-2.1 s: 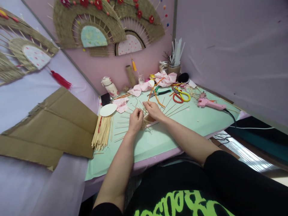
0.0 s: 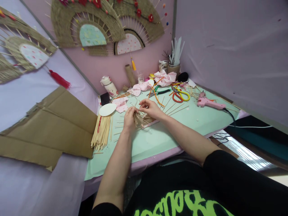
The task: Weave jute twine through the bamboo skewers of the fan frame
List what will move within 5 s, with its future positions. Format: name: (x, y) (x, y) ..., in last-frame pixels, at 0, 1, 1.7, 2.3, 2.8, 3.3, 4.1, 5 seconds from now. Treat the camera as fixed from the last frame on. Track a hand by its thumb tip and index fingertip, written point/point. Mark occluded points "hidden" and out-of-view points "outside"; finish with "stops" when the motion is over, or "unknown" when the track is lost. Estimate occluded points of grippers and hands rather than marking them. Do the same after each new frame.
left hand: (135, 106)/(136, 112) (140, 108)/(141, 110) (142, 110)/(140, 111) (143, 111)/(143, 112) (141, 109)/(141, 110) (140, 109)/(139, 111) (131, 105)/(137, 107) (138, 108)/(137, 109)
right hand: (139, 109)/(140, 105) (142, 105)/(142, 100) (141, 102)/(145, 107) (141, 104)/(148, 109) (142, 105)/(144, 107) (140, 108)/(141, 107) (141, 105)/(143, 104) (140, 113)/(137, 111)

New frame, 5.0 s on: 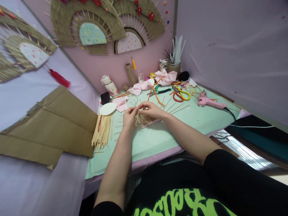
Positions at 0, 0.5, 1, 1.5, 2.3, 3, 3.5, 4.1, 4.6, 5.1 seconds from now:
bunch of jute twine strands: (140, 118) (142, 116) (144, 118) (145, 119) (138, 117) (140, 117) (138, 116) (143, 116) (146, 117) (143, 117)
left hand: (138, 108)/(137, 109) (140, 108)/(137, 107) (142, 111)/(142, 110) (144, 111)/(143, 111) (135, 107)/(134, 108) (139, 108)/(139, 109) (136, 107)/(135, 108) (141, 109)/(141, 111) (144, 111)/(143, 112) (142, 110)/(142, 111)
right hand: (140, 112)/(137, 110) (140, 106)/(142, 107) (141, 105)/(142, 106) (142, 102)/(140, 102) (139, 108)/(139, 108) (140, 105)/(140, 107) (141, 109)/(140, 110) (141, 103)/(143, 108) (140, 105)/(145, 108) (141, 106)/(141, 107)

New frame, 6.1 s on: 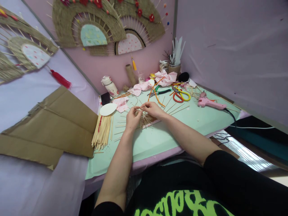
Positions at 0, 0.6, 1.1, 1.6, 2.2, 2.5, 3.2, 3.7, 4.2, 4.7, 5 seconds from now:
bunch of jute twine strands: (144, 118) (141, 119) (142, 120) (142, 120) (141, 118) (141, 117) (141, 122) (140, 122) (139, 123) (138, 121) (137, 120)
left hand: (142, 111)/(140, 108) (138, 111)/(140, 110) (140, 111)/(141, 111) (140, 110)/(141, 111) (138, 108)/(138, 111) (138, 108)/(138, 111) (142, 111)/(140, 116) (140, 110)/(138, 116) (139, 112)/(136, 117) (137, 108)/(136, 113) (133, 105)/(133, 112)
right hand: (141, 108)/(141, 109) (140, 109)/(141, 110) (142, 102)/(147, 109) (141, 106)/(144, 108) (140, 109)/(141, 110) (140, 109)/(141, 109) (141, 104)/(147, 110) (141, 105)/(144, 107) (142, 107)/(141, 107) (141, 109)/(140, 108) (140, 109)/(139, 108)

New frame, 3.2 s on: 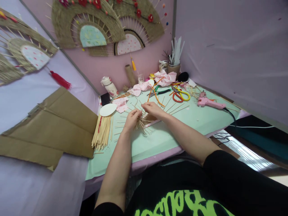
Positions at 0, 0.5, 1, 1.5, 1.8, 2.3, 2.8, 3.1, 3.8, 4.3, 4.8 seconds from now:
bunch of jute twine strands: (141, 122) (140, 123) (139, 123) (138, 122) (137, 120) (136, 119) (137, 120) (137, 120) (138, 120) (144, 118) (140, 117)
left hand: (142, 111)/(139, 116) (140, 110)/(138, 116) (139, 112)/(136, 117) (136, 108)/(136, 113) (133, 106)/(133, 112) (131, 105)/(133, 110) (135, 107)/(137, 109) (134, 106)/(137, 106) (136, 107)/(136, 102) (144, 113)/(143, 110) (141, 109)/(138, 107)
right hand: (141, 104)/(146, 110) (141, 106)/(143, 108) (141, 107)/(141, 107) (141, 109)/(140, 108) (140, 109)/(138, 109) (140, 109)/(138, 109) (139, 105)/(143, 113) (139, 106)/(142, 110) (139, 108)/(140, 108) (142, 103)/(143, 103) (142, 106)/(140, 105)

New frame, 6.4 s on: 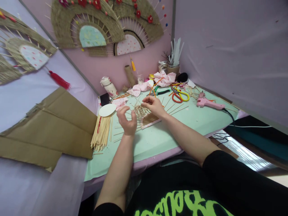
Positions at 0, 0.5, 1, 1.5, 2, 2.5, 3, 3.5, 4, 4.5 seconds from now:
bunch of jute twine strands: (140, 112) (140, 116) (141, 117) (141, 116) (142, 118) (142, 118) (142, 117) (140, 117) (140, 119) (139, 119)
left hand: (131, 110)/(128, 108) (140, 109)/(136, 104) (141, 113)/(141, 109) (140, 109)/(139, 110) (142, 111)/(142, 112) (142, 110)/(142, 111) (141, 109)/(141, 111) (137, 109)/(137, 111) stops
right hand: (142, 103)/(143, 102) (140, 108)/(140, 105) (140, 107)/(141, 103) (142, 100)/(144, 105) (142, 100)/(148, 111) (141, 103)/(145, 110) (140, 106)/(143, 109) (138, 110)/(141, 110) (138, 109)/(139, 112) (139, 106)/(143, 111)

